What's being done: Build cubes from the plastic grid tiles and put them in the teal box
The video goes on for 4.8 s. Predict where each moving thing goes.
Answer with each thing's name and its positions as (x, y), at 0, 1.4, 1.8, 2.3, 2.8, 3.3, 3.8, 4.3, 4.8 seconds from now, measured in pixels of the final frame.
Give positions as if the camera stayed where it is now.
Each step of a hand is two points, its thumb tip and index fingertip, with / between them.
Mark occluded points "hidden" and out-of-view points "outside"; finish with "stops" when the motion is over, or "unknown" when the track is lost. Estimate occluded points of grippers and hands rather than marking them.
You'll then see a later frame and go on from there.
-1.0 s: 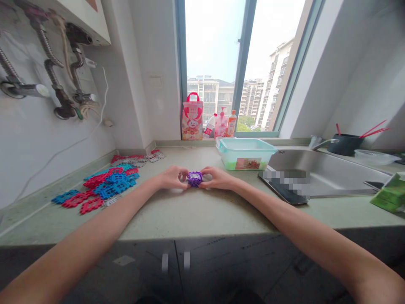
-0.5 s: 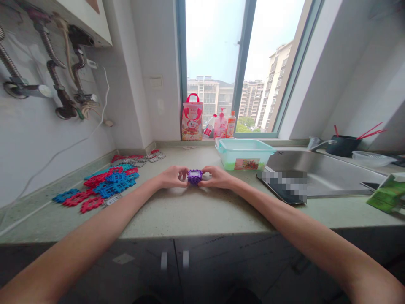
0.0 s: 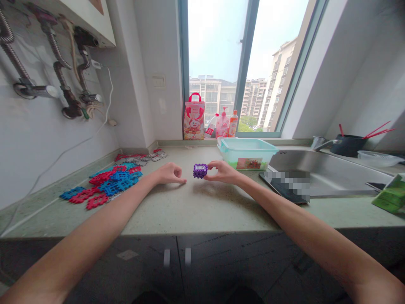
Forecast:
stack of purple grid tiles: (200, 171) (240, 139) (252, 141) (246, 147) hidden hidden hidden hidden hidden
left hand: (186, 182)/(176, 180) (186, 181)/(174, 180) (186, 181)/(174, 180) (187, 182)/(175, 181) (186, 181)/(174, 180) (186, 178)/(176, 180) (157, 157)/(147, 153) (153, 154)/(134, 157) (159, 159)/(153, 160)
right hand: (205, 178)/(205, 174) (240, 146)/(244, 148) (250, 146)/(257, 151) (249, 147)/(256, 151) (249, 142)/(255, 141) (212, 171)/(214, 175) (212, 176)/(213, 179) stops

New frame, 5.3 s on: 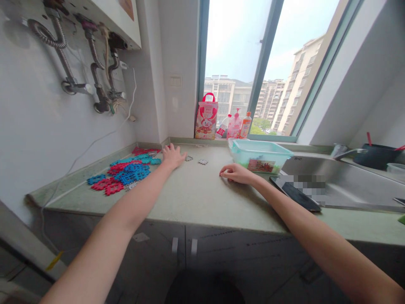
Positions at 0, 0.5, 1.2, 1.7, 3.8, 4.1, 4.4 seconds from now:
left hand: (186, 154)/(178, 150) (185, 157)/(172, 155) (185, 155)/(173, 156) (184, 153)/(178, 154) (196, 159)/(198, 159) (200, 165)/(203, 164) (206, 169)/(207, 164)
right hand: (220, 176)/(220, 178) (220, 176)/(220, 178) (221, 177)/(220, 178) (221, 177)/(220, 178) (193, 157)/(193, 156) (208, 163)/(205, 164) (212, 164)/(208, 167)

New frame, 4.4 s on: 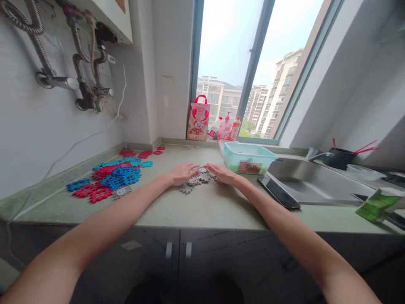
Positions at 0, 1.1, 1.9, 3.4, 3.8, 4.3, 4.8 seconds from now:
stack of grey grid tiles: hidden (184, 186) (189, 185) (181, 175) (180, 176) (184, 176) (191, 185)
stack of grey grid tiles: hidden (205, 178) (215, 170) (216, 173) (216, 173) (215, 173) (209, 169)
left hand: (200, 172)/(200, 166) (184, 184)/(191, 174) (187, 193)/(190, 183) (183, 176)/(183, 169) (177, 180)/(177, 174) (183, 182)/(186, 173) (190, 193)/(195, 182)
right hand: (206, 167)/(202, 169) (198, 183)/(199, 178) (214, 175)/(212, 168) (215, 177)/(213, 171) (216, 177)/(213, 171) (215, 177)/(213, 171) (209, 175)/(206, 168)

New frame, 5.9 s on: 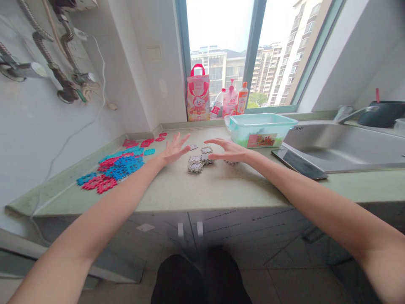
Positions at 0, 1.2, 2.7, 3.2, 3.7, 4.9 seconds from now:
stack of grey grid tiles: (231, 162) (228, 157) (206, 149) (210, 147) (250, 111) hidden
left hand: (192, 146)/(190, 136) (178, 150)/(179, 152) (193, 137)/(190, 134) (190, 140)/(189, 142) (191, 140)/(188, 142) unknown
right hand: (209, 157)/(203, 143) (229, 161)/(229, 154) (206, 146)/(202, 141) (208, 152)/(204, 147) (247, 114)/(248, 110) (207, 163)/(202, 158)

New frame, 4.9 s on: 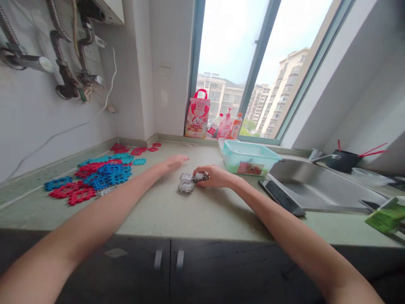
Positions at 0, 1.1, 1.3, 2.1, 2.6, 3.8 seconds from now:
stack of grey grid tiles: (201, 177) (251, 139) (250, 146) hidden hidden hidden
right hand: (198, 183)/(193, 176) (244, 142)/(247, 136) (243, 148)/(247, 145) (198, 166)/(194, 158) (186, 182)/(182, 174) (182, 193)/(175, 181)

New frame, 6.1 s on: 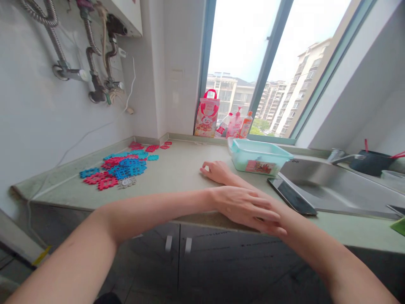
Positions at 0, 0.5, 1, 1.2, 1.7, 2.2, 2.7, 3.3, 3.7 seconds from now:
right hand: (202, 168)/(203, 168) (205, 170)/(203, 168) (211, 172)/(208, 172) (208, 171)/(205, 166) (214, 167)/(205, 161) (218, 164)/(206, 155) (220, 164)/(211, 157) (218, 164)/(212, 158) (214, 164)/(209, 162)

